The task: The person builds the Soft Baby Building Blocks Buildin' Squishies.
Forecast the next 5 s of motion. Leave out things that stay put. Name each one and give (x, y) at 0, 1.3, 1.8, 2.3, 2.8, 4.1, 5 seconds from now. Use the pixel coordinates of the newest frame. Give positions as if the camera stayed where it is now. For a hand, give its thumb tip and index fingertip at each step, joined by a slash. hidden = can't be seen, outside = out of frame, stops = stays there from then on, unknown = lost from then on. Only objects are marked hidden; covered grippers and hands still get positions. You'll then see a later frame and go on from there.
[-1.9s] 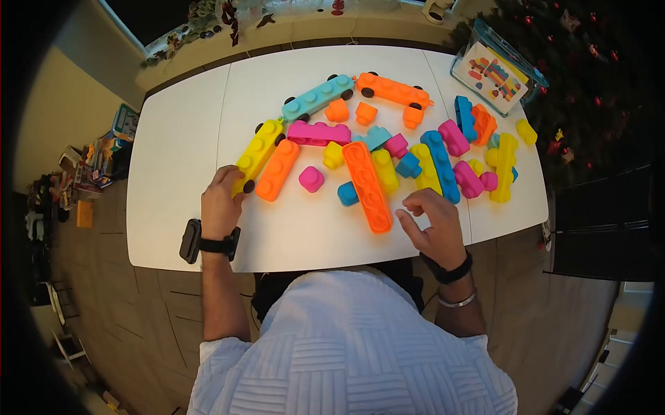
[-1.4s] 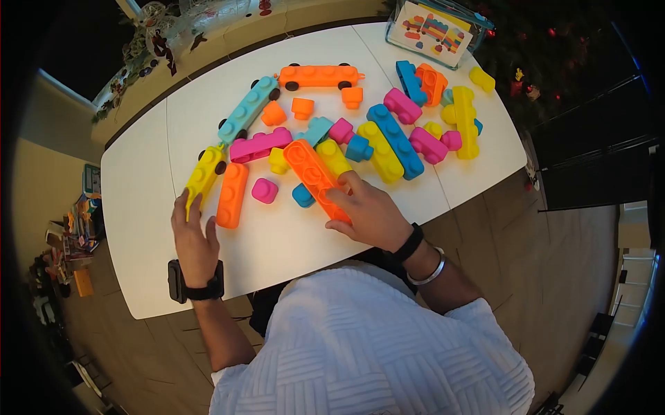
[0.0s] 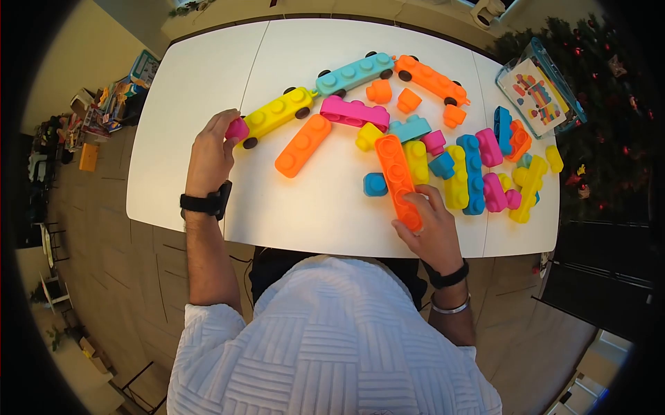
long pink three-stud block: (354, 113) (367, 115) (361, 114) (286, 78) (285, 94) (298, 111) (298, 111)
long orange four-stud block: (398, 182) (396, 181) (393, 184) (387, 184) (387, 183) (412, 184) (401, 186)
small yellow one-stud block: (369, 137) (369, 137) (369, 137) (369, 137) (369, 137) (369, 140) (255, 106)
left hand: (230, 135)/(238, 109) (343, 120)/(355, 100) (339, 123)/(350, 95) (273, 95)/(275, 63) (271, 114)/(274, 86) (352, 153)/(362, 125) (249, 114)/(246, 90)
right hand: (397, 220)/(407, 193) (393, 225)/(410, 183) (394, 227)/(410, 184) (393, 224)/(406, 182) (394, 224)/(406, 182) (407, 218)/(427, 196) (406, 220)/(420, 192)

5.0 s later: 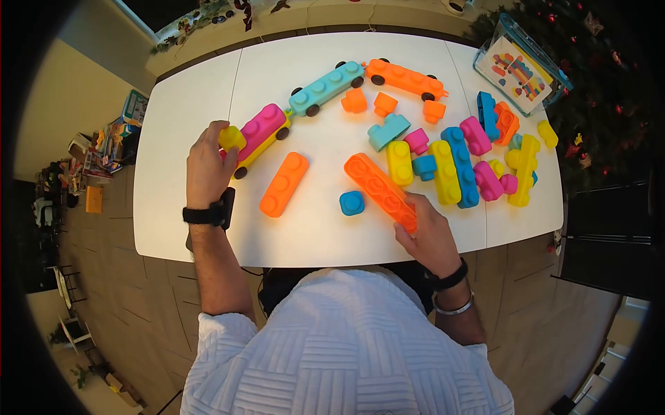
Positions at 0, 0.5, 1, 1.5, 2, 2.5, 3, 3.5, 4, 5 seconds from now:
small yellow one-stud block: (231, 139) (234, 143) (229, 153) (225, 158) (216, 164) stops
teal two-stud block: (389, 131) (389, 131) (389, 131) (386, 131) (381, 132) (278, 137) (252, 134) (257, 134) (261, 134) (256, 139)
small orange one-stud block: (354, 101) (354, 101) (354, 101) (354, 101) (354, 101) (354, 101) (354, 101) (354, 101) (354, 101) (363, 112)
small orange one-stud block: (384, 104) (384, 104) (384, 104) (384, 104) (384, 104) (384, 104) (384, 104) (384, 104) (384, 104) (386, 123)
left hand: (232, 145)/(225, 122) (236, 150)/(223, 133) (229, 157)/(216, 136) (226, 164)/(217, 143) (223, 158)/(212, 131) (264, 156)/(260, 124) (242, 151)/(235, 129) (250, 146)/(243, 107) (249, 147)/(253, 114) (281, 167)/(264, 124)
right hand: (398, 223)/(407, 194) (393, 228)/(403, 200) (407, 193)/(419, 168) (374, 145)/(398, 110) (367, 154)/(394, 108) (346, 203)/(359, 150) (381, 210)/(389, 171) (402, 189)/(412, 153) (387, 144)/(386, 110) (371, 131)/(367, 114)

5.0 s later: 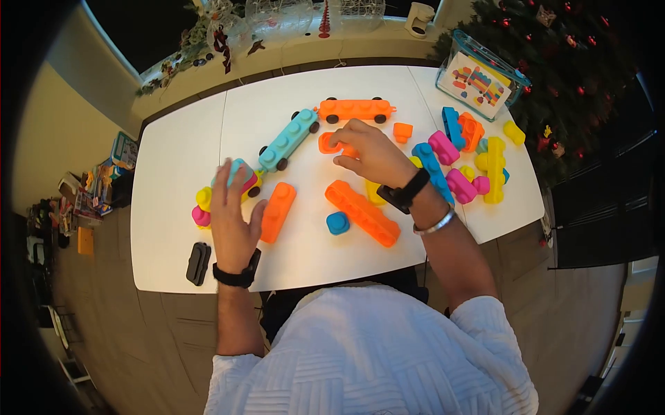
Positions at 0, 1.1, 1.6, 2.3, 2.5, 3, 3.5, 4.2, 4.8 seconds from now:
small orange one-stud block: (329, 142) (288, 216) (216, 182) (219, 181) (217, 183) hidden hidden hidden hidden
small orange one-stud block: (350, 149) (307, 171) (307, 171) (312, 170) (314, 168) (240, 170) (233, 168) (233, 169) (229, 175)
left hand: (260, 199)/(242, 161) (299, 233)/(284, 200) (217, 189)/(216, 162) (218, 191)/(216, 162) (224, 194)/(210, 159) (250, 178)/(235, 153) (234, 175)/(231, 153) (233, 181)/(231, 152) (229, 187)/(227, 156)
right hand: (338, 159)/(333, 143) (305, 219)/(301, 202) (320, 197)/(318, 175) (316, 202)/(307, 175) (319, 198)/(309, 177) (293, 218)/(278, 178) (341, 226)/(335, 195) (361, 229)/(354, 200) (370, 228)/(360, 199)

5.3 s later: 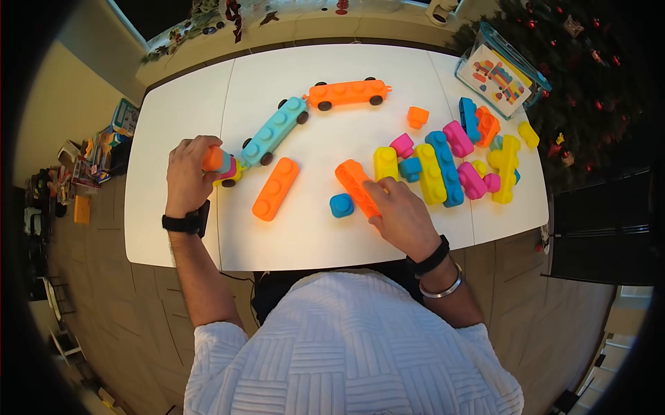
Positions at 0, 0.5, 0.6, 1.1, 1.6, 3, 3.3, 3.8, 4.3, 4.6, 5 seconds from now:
yellow wheeled train base: (235, 173) (247, 191) (256, 199) (224, 179) (193, 192) stops
teal wheeled train base: (273, 131) (285, 151) (294, 166) (282, 160) (281, 175) stops
orange wheeled train base: (347, 93) (352, 100) (358, 108) (353, 119) stops
small pink one-stud block: (180, 182) (187, 168) (189, 165) (164, 179) stops
long pink three-stud block: (230, 170) (242, 187) (249, 196) (220, 174) (196, 187) stops
long orange four-stud block: (361, 191) (354, 196) (350, 198) (346, 201) (315, 207) (280, 157) (279, 159) (277, 166) stops
teal two-stud block: (226, 163) (239, 182) (246, 192) (217, 168) (199, 179) stops
small orange one-stud block: (213, 159) (225, 178) (232, 188) (207, 163) (199, 161) stops
orange three-stud block: (275, 189) (278, 203) (282, 215) stops
small blue one-stud block: (342, 204) (342, 204) (342, 204) (342, 204) (342, 204) (342, 204) (342, 204) (327, 220) (328, 219) (243, 159) (242, 159)
left hand: (214, 171)/(216, 143) (220, 183)/(233, 167) (224, 190)/(240, 177) (207, 176)/(210, 147) (292, 227)/(289, 171) (269, 173)/(278, 134) (276, 175)/(280, 133) (306, 228)/(307, 193) (321, 227)/(328, 205) (233, 169)/(240, 141) (229, 168)/(238, 143)
right hand: (374, 215)/(368, 183) (366, 222)/(361, 188) (363, 224)/(358, 191) (366, 219)/(354, 190) (350, 215)/(334, 206) (339, 237)/(329, 219) (340, 238)/(328, 218) (337, 235)/(325, 206) (366, 223)/(364, 192) (376, 220)/(378, 187) (387, 216)/(392, 185)

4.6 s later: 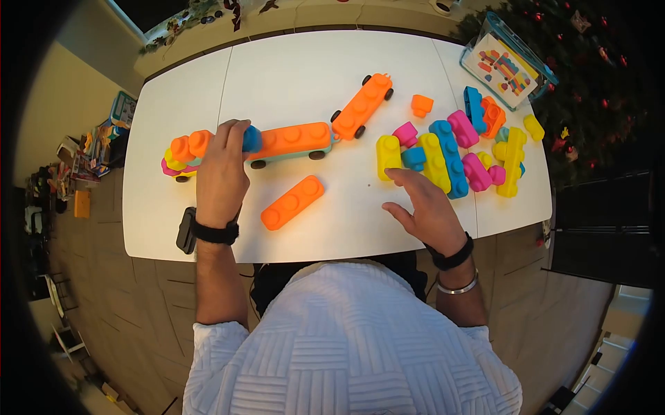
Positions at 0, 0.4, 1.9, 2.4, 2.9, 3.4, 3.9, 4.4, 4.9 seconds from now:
yellow three-stud block: (434, 163) (434, 163) (443, 136) (310, 130) (287, 132) (287, 133) (289, 134) (299, 133) (299, 133)
left hand: (239, 151)/(248, 122) (234, 152)/(244, 126) (253, 155)/(253, 123) (249, 152)/(252, 125) (249, 150)/(250, 121) (251, 151)/(251, 123) (252, 152)/(252, 123) (252, 153)/(251, 115) (248, 182)/(233, 145)
right hand: (387, 204)/(389, 171) (398, 201)/(403, 168) (448, 163)/(461, 146) (348, 140)/(333, 117) (321, 138)/(294, 115) (316, 143)/(296, 120) (316, 146)/(297, 119) (318, 156)/(306, 112) (448, 153)/(459, 125)

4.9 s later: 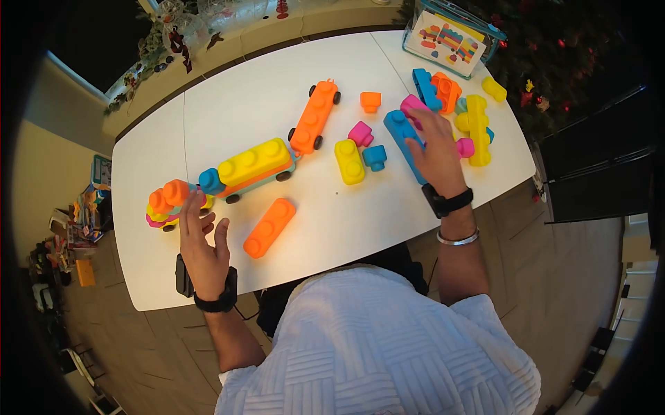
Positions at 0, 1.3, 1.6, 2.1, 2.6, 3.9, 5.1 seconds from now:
pink two-stud block: hidden (368, 176) (322, 225) (218, 168) stops
pink two-stud block: (414, 108) (414, 108) (414, 108) (414, 108) (414, 108) (337, 102) (249, 155)
left hand: (221, 219)/(199, 189) (277, 225)/(263, 193) (317, 240)/(314, 202) (212, 180)/(209, 150) (219, 183)/(214, 150) stops
right hand: (405, 140)/(407, 110) (381, 179)/(380, 164) (323, 231)/(323, 211) (334, 221)/(333, 207) (390, 145)/(394, 131) (341, 119)/(340, 80) (276, 163)/(243, 131)

